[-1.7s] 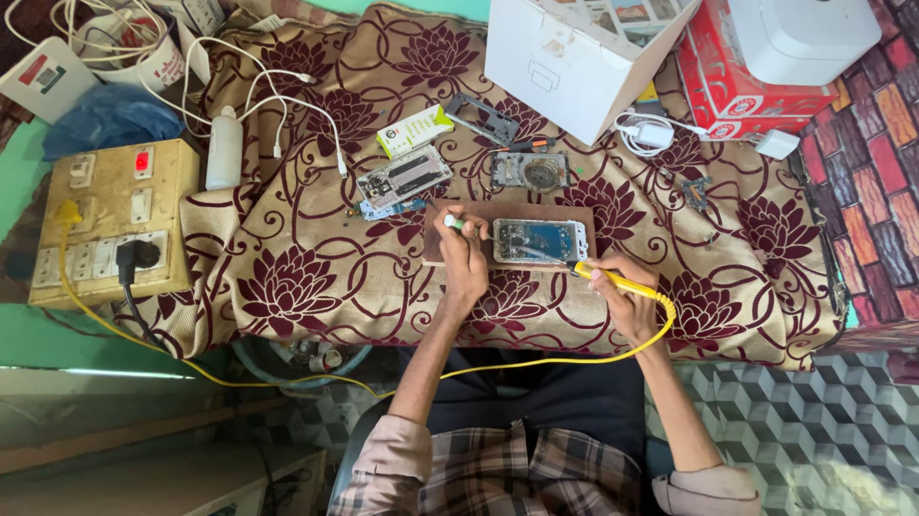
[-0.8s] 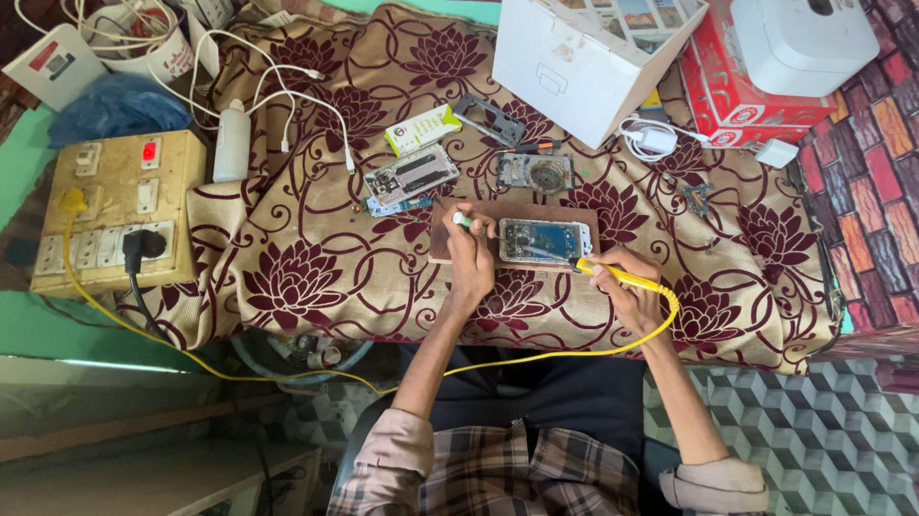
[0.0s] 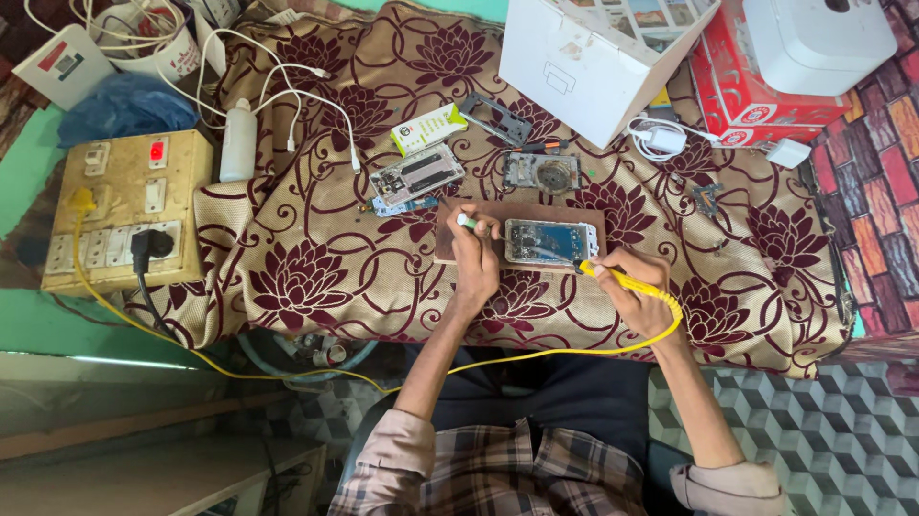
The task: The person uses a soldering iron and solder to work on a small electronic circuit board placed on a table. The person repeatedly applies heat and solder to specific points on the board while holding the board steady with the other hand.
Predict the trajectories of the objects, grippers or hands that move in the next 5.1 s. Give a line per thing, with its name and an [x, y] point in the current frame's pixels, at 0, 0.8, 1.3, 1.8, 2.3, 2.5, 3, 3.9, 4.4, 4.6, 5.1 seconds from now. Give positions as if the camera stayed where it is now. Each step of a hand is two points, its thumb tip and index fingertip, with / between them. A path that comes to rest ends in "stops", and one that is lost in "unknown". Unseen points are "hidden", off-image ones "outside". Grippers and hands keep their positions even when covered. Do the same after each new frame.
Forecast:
yellow soldering iron: [613, 277] [639, 266] [633, 274] [629, 275] [631, 275] [632, 276] [629, 276] [613, 253] [620, 244] [620, 239] [616, 220]
right hand: [598, 268]/[603, 268] [651, 260]/[631, 257] [649, 262]/[630, 267] [643, 264]/[624, 270] [644, 265]/[626, 271] [644, 265]/[625, 270] [637, 263]/[620, 271] [602, 236]/[614, 264] [611, 230]/[624, 262] [609, 226]/[614, 248] [602, 204]/[617, 238]

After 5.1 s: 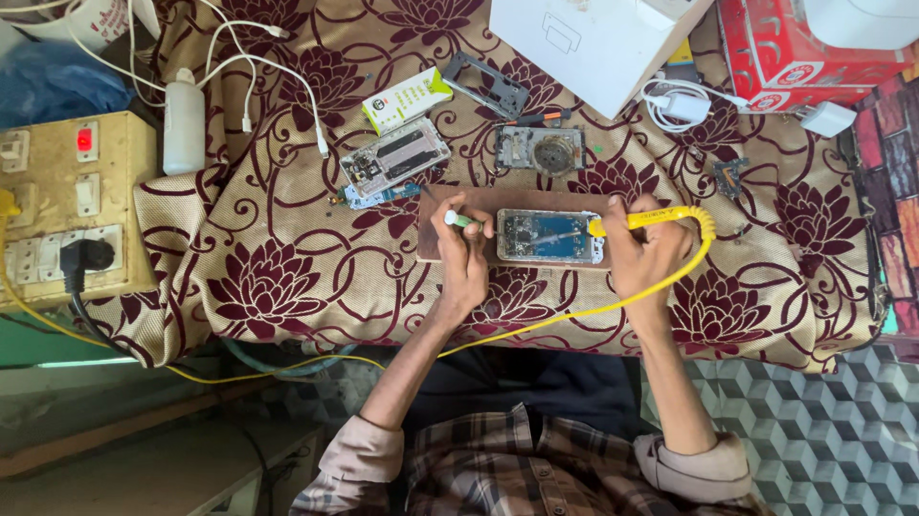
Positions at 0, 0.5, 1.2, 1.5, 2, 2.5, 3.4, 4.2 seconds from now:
yellow soldering iron: [626, 221] [637, 249] [638, 272] [638, 270] [627, 216] [637, 217] [661, 218] [630, 245]
right hand: [610, 201]/[627, 242] [648, 229]/[632, 252] [656, 258]/[635, 264] [651, 256]/[637, 266] [626, 199]/[627, 227] [642, 197]/[631, 223] [676, 216]/[649, 216] [641, 236]/[619, 240]

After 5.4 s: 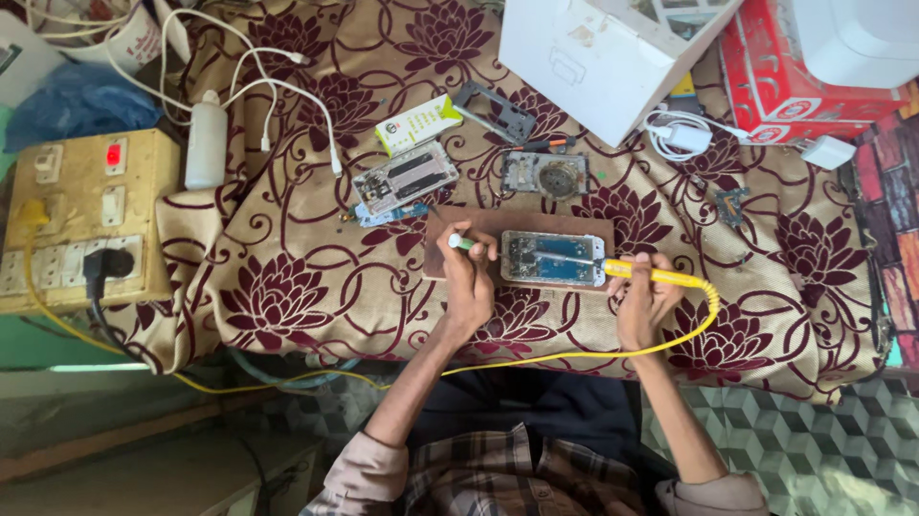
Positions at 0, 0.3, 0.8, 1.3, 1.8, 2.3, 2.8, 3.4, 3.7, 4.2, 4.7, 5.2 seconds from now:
yellow soldering iron: [633, 271] [620, 227] [621, 213] [631, 266] [631, 277] [628, 276] [627, 279] [621, 293] [620, 301] [613, 296] [615, 304] [699, 366]
small green screwdriver: [464, 244] [467, 242] [467, 239] [466, 241] [462, 241] [462, 241] [463, 239] [474, 251] [475, 254] [467, 248] [466, 248] [669, 356]
opened white phone with blue circuit board: [553, 258] [553, 258] [553, 258] [553, 258] [553, 258] [553, 258] [553, 258] [553, 258] [550, 258] [554, 264] [564, 296] [564, 296]
left hand: [477, 246]/[467, 223] [476, 249]/[470, 221] [476, 246]/[469, 216] [477, 253]/[468, 221] [472, 253]/[462, 221] [472, 246]/[461, 220] [477, 241]/[468, 222] [479, 259]/[478, 234] [478, 264]/[481, 244] [471, 256]/[472, 235] [475, 246]/[473, 232] [711, 409]/[705, 361]
right hand: [639, 257]/[623, 267] [619, 215]/[613, 235] [615, 200]/[623, 230] [622, 258]/[620, 262] [626, 270]/[618, 263] [623, 270]/[613, 264] [630, 277]/[618, 272] [620, 291]/[612, 281] [621, 298]/[613, 288] [615, 296]/[609, 285] [611, 302]/[606, 291] [651, 317]/[638, 305]

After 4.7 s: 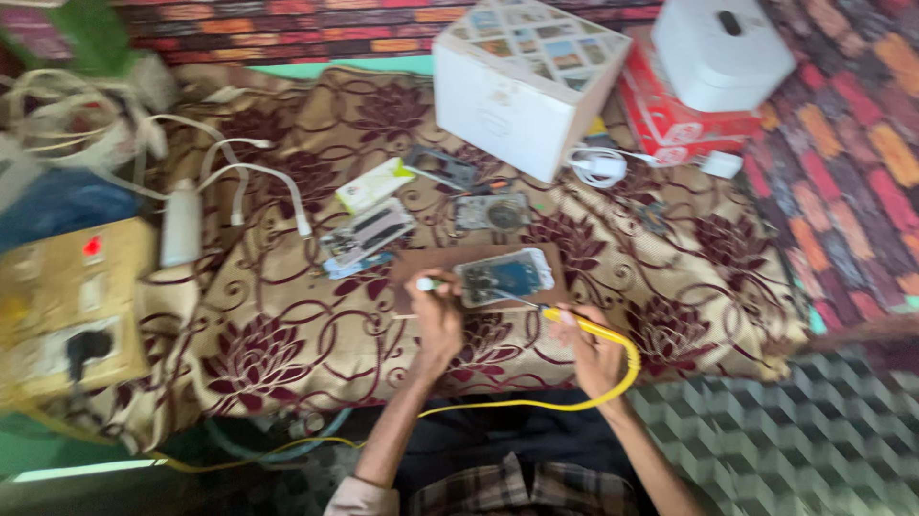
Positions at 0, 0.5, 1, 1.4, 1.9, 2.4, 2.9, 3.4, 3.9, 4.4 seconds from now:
yellow soldering iron: [569, 318] [648, 359] [601, 341] [607, 301] [632, 274] [608, 294] [609, 300] [632, 310] [635, 314] [628, 321]
small green screwdriver: [432, 285] [586, 323] [480, 297] [426, 284] [424, 289] [430, 283] [494, 300] [510, 278] hidden hidden
left hand: [440, 283]/[437, 271] [622, 357]/[612, 321] outside/[499, 507] [439, 284]/[411, 268] [435, 284]/[437, 270] [436, 288]/[440, 272] [500, 320]/[494, 273] [500, 300]/[487, 282] [493, 314]/[481, 291] [496, 301]/[483, 275]
right hand: [565, 316]/[560, 309] [599, 323]/[588, 315] [610, 340]/[597, 333] [608, 304]/[612, 291] [634, 274]/[634, 265] [612, 295]/[609, 287] [610, 304]/[614, 291] [634, 316]/[639, 303] [639, 321]/[643, 310] [631, 331]/[635, 318]

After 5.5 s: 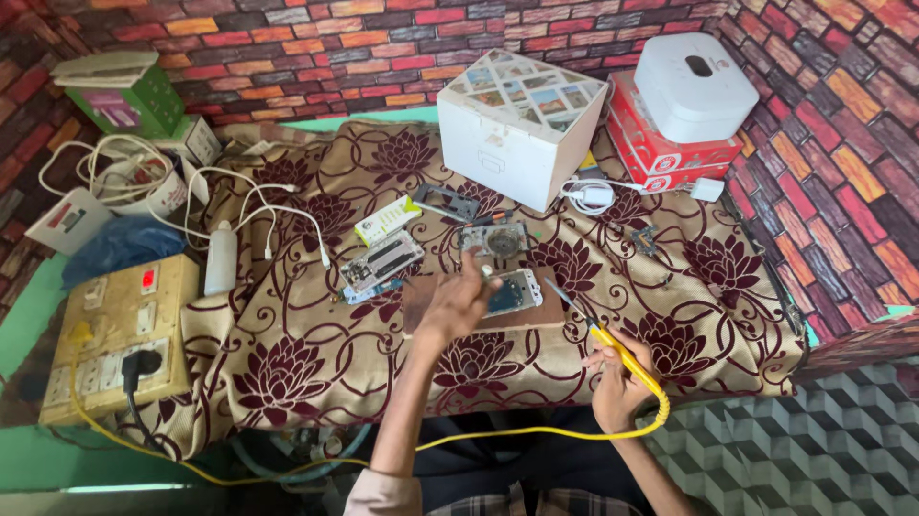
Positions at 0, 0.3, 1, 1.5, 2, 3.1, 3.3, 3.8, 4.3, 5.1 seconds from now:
yellow soldering iron: [606, 340] [595, 329] [568, 272] [551, 268] [550, 260] [552, 260] [554, 259] [580, 279] [572, 308] [556, 315]
small green screwdriver: [487, 272] [421, 285] [444, 302] [427, 300] [427, 294] [427, 306] stops
left hand: [496, 280]/[478, 259] [428, 286]/[433, 276] [447, 299]/[438, 272] [438, 297]/[430, 277] [438, 293]/[430, 277] [441, 307]/[427, 290] [435, 306]/[423, 291] [434, 302]/[424, 286] stops
right hand: [609, 345]/[615, 332] [599, 336]/[604, 324] [568, 262]/[559, 265] [546, 259]/[543, 267] [545, 249]/[542, 261] [549, 248]/[544, 259] [552, 248]/[546, 260] [579, 282]/[574, 271] [577, 307]/[566, 297] [557, 310]/[547, 306]

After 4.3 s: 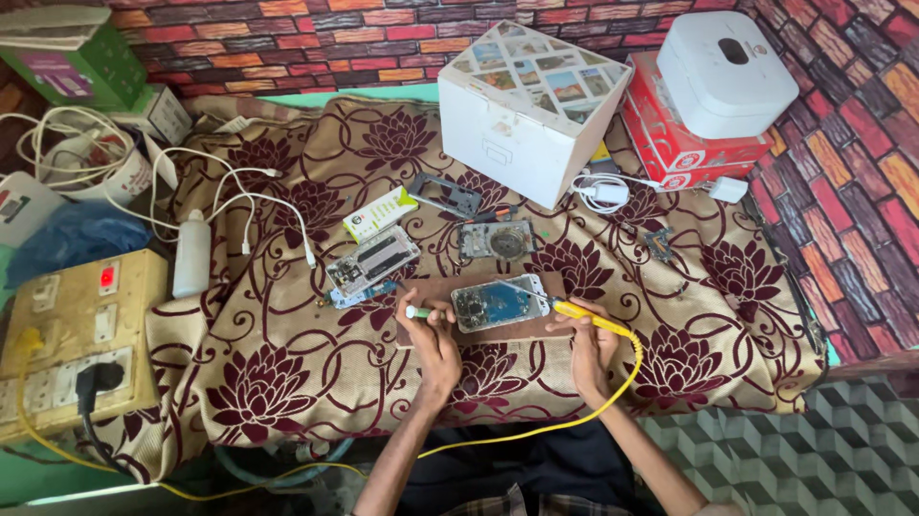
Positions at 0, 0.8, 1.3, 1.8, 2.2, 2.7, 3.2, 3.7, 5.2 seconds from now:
yellow soldering iron: [579, 312] [560, 318] [560, 314] [561, 310] [561, 317] [571, 310] [566, 316] [562, 316] [572, 323]
left hand: [435, 313]/[418, 290] [432, 308]/[413, 285] [438, 318]/[430, 294] [429, 310]/[421, 295] [429, 308]/[422, 294] [426, 310]/[421, 296] [433, 315]/[425, 299] [440, 323]/[436, 305] [426, 314]/[419, 298]
right hand: [585, 312]/[572, 300] [562, 314]/[551, 308] [561, 309]/[550, 306] [561, 305]/[551, 302] [559, 308]/[548, 309] [577, 306]/[560, 300] [574, 314]/[560, 304] [565, 310]/[553, 307] [582, 315]/[564, 314]

